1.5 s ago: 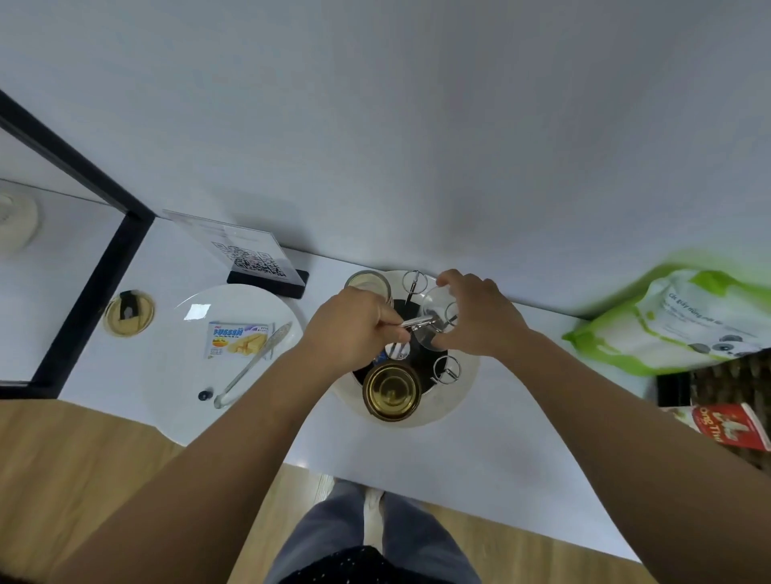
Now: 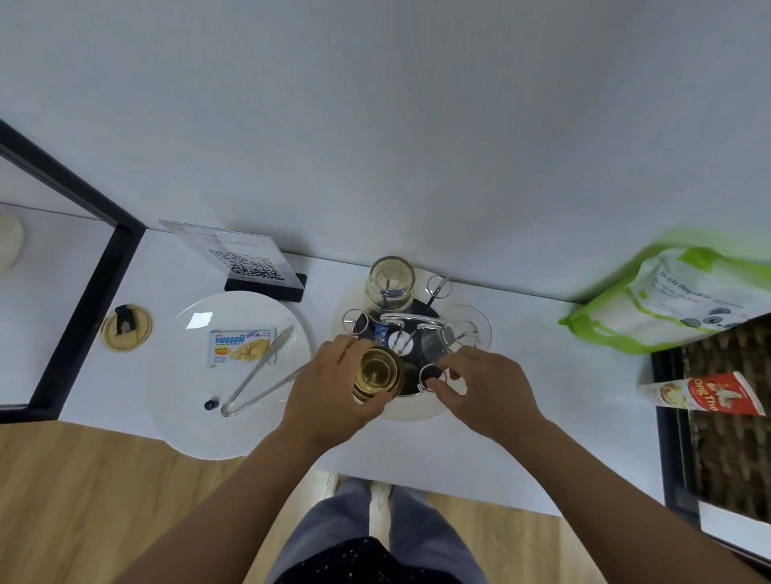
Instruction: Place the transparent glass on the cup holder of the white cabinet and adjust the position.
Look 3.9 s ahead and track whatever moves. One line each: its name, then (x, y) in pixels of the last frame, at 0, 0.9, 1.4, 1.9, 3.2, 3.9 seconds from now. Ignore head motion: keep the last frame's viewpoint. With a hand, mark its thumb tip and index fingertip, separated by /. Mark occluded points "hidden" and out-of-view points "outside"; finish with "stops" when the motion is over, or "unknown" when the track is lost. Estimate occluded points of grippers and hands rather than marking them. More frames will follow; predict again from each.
amber glass: (377, 372) (357, 343) (355, 329) stops
pale yellowish glass: (390, 282) (390, 282) (390, 282) (390, 282) (424, 282) (427, 284)
left hand: (392, 394)/(371, 344) (414, 395)/(403, 376) (378, 390)/(379, 377) (363, 359)/(344, 327) (371, 348)/(351, 308) (369, 349)/(344, 307)
right hand: (431, 378)/(442, 373) (419, 332)/(425, 336) (413, 337)/(427, 351) (472, 312)/(481, 293) (416, 297)/(438, 268) (420, 299)/(444, 267)

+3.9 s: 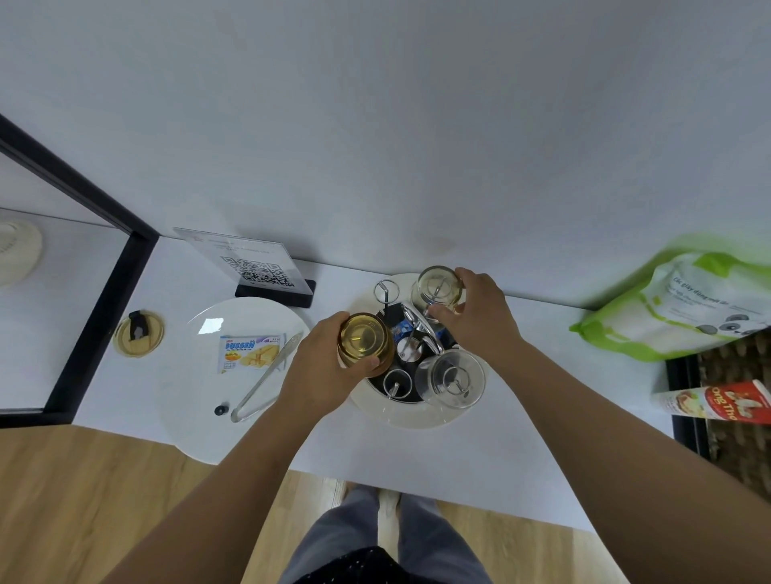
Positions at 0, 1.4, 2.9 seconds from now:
right hand: (430, 305)/(453, 274) (443, 412)/(469, 345) (441, 401)/(469, 337)

